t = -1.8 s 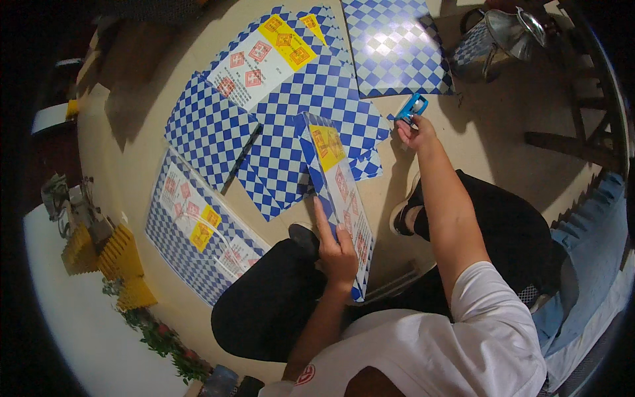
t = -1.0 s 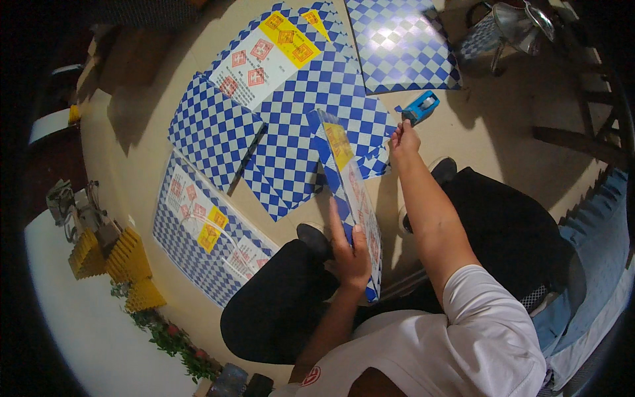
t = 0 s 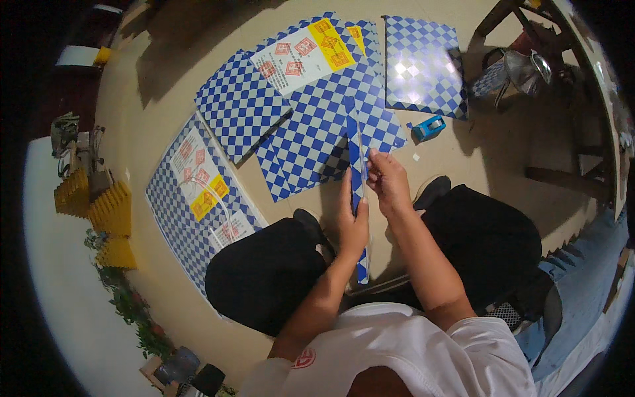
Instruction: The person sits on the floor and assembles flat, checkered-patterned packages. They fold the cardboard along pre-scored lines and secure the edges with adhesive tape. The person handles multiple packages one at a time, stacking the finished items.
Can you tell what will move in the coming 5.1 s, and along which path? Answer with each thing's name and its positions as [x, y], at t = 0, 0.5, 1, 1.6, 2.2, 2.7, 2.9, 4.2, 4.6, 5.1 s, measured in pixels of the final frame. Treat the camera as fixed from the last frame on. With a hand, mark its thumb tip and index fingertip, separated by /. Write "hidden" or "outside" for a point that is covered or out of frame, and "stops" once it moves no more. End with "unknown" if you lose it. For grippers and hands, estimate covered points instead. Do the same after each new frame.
left hand: [364, 201]/[349, 171] [368, 196]/[354, 167] [371, 195]/[356, 167] [372, 195]/[357, 167] [369, 196]/[355, 167] [369, 195]/[353, 167] [369, 196]/[354, 166] [368, 198]/[363, 174] [363, 197]/[357, 174] [368, 197]/[358, 172]
right hand: [374, 150]/[372, 159] [371, 152]/[368, 163] [371, 153]/[370, 162] [369, 151]/[371, 165] [365, 154]/[376, 167] [361, 184]/[376, 194] [377, 170]/[384, 174] [365, 142]/[354, 139] [360, 182]/[368, 171] [352, 140]/[359, 128]

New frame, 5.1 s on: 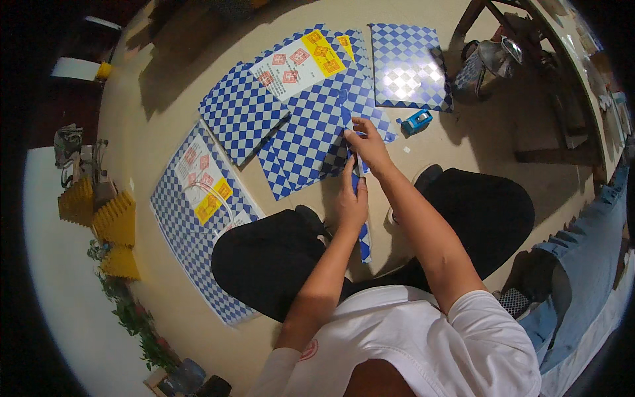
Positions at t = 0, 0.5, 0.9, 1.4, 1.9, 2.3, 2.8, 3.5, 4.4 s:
blue checkered flat package: [357, 174] [359, 177] [359, 175] [353, 178] [328, 122] [328, 122] [333, 124] [339, 120] [339, 122]
left hand: [362, 180]/[352, 158] [371, 180]/[350, 160] [359, 177]/[352, 167] [364, 237]/[344, 212] [329, 157]/[307, 134] [333, 175]/[322, 153] [339, 176]/[324, 158] [350, 177]/[336, 158] [351, 181]/[342, 162]
right hand: [345, 130]/[351, 121] [346, 146]/[364, 134] [357, 141]/[363, 132] [354, 183]/[355, 166] [342, 201]/[339, 167] [350, 196]/[341, 169] [406, 135]/[412, 134] [412, 126]/[409, 129] [402, 132]/[397, 136]

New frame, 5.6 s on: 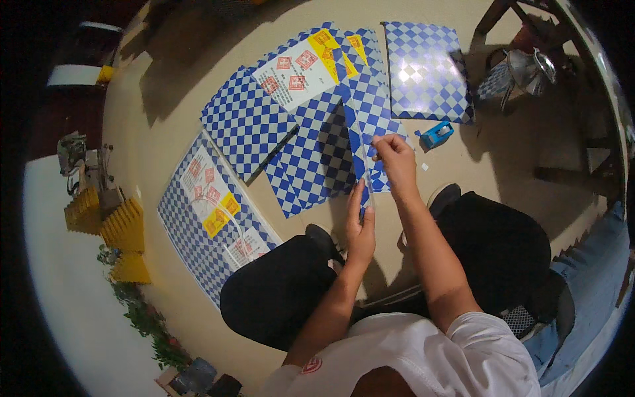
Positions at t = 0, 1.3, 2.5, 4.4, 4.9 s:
blue checkered flat package: [359, 149] [354, 130] [354, 131] [357, 141] [355, 135]
right hand: [376, 137]/[374, 144] [370, 132]/[371, 144] [373, 145]/[377, 150] [354, 123]/[360, 132] [359, 156]/[364, 148]

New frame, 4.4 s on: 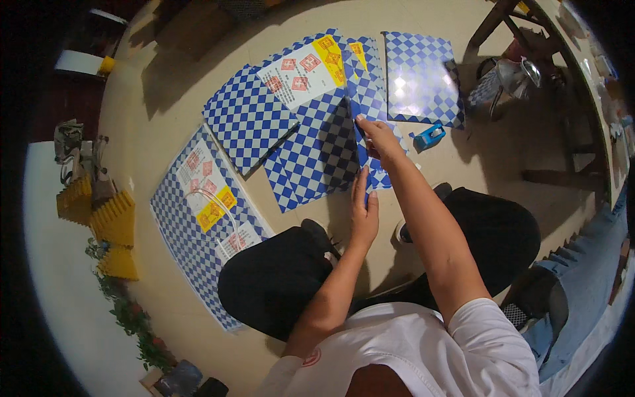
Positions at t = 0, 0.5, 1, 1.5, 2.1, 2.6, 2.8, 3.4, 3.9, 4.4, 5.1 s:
blue checkered flat package: [359, 134] [366, 128] [371, 123] [367, 120] [360, 128] [378, 135] [375, 133] [373, 150] [345, 157] [353, 146] [509, 163]
left hand: [374, 192]/[367, 168] [369, 195]/[361, 170] [373, 193]/[363, 176] [370, 193]/[362, 171] [366, 189]/[357, 169] [373, 192]/[369, 173] [372, 192]/[369, 176] [317, 183]/[308, 184] [289, 194]/[288, 190] [301, 186]/[298, 178] [333, 184]/[334, 174]
right hand: [358, 118]/[362, 128] [361, 148]/[363, 145] [359, 146]/[365, 118] [356, 145]/[366, 118] [356, 169]/[357, 151] [368, 136]/[375, 119] [365, 138]/[373, 120] [427, 141]/[426, 126] [409, 179]/[402, 177] [383, 190]/[382, 184] [533, 143]/[526, 144]

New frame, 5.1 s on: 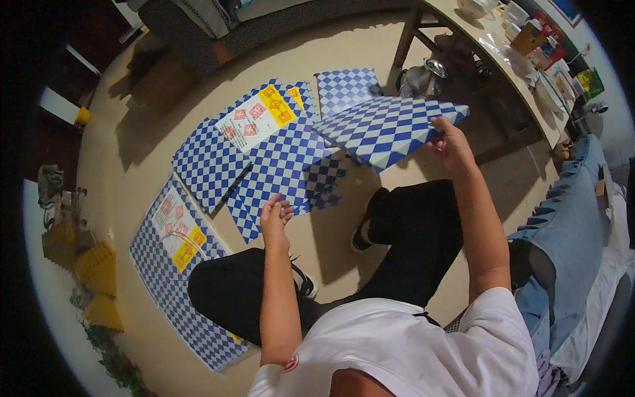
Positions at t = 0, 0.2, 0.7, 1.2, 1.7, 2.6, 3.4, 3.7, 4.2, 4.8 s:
blue checkered flat package: [389, 129] [402, 131] [444, 148] [438, 174] [426, 168] stops
blue checkered flat package: [348, 89] [348, 89] [348, 89] [348, 89] [348, 89] [335, 93] [268, 169] [267, 192] [242, 171] [284, 180]
left hand: [277, 201]/[279, 195] [276, 201]/[278, 193] [262, 207]/[265, 197] [274, 219]/[277, 212] [310, 222]/[314, 218] [319, 221]/[323, 217] [288, 227]/[299, 228] [288, 224]/[294, 220] [231, 220]/[222, 215] [250, 219]/[243, 210]
right hand: [434, 118]/[432, 123] [452, 124]/[449, 129] [506, 158]/[501, 160] [469, 223]/[463, 227] [405, 154]/[407, 152] [395, 119]/[398, 122] [298, 138]/[306, 142] [326, 159]/[330, 161] [346, 183]/[346, 177] [348, 174]/[347, 158]

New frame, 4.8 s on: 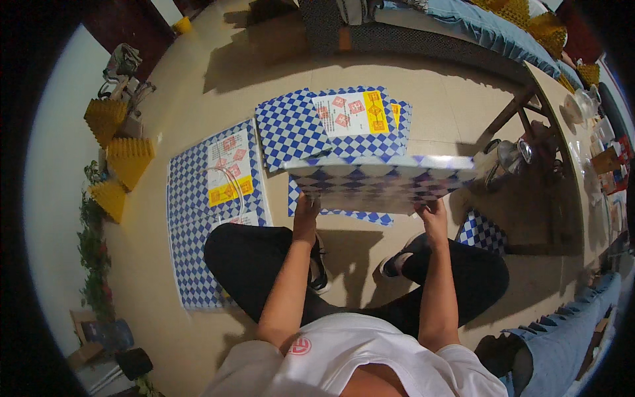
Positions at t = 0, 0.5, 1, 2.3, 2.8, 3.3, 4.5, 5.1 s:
blue checkered flat package: [377, 181] [358, 203] [344, 223] [336, 227] [333, 231] [336, 236] [340, 220] [352, 222]
left hand: [315, 196]/[311, 185] [296, 191]/[295, 184] [322, 179]/[309, 168] [331, 224]/[328, 196] [336, 243]/[335, 216] [344, 269]/[347, 254] [366, 277]/[366, 271] [355, 273]/[347, 236]
right hand: [418, 205]/[423, 190] [406, 220]/[411, 206] [378, 285]/[380, 259] [347, 305]/[346, 268] [353, 299]/[353, 267] [362, 298]/[361, 264] [373, 282]/[367, 258] [374, 277]/[374, 250]

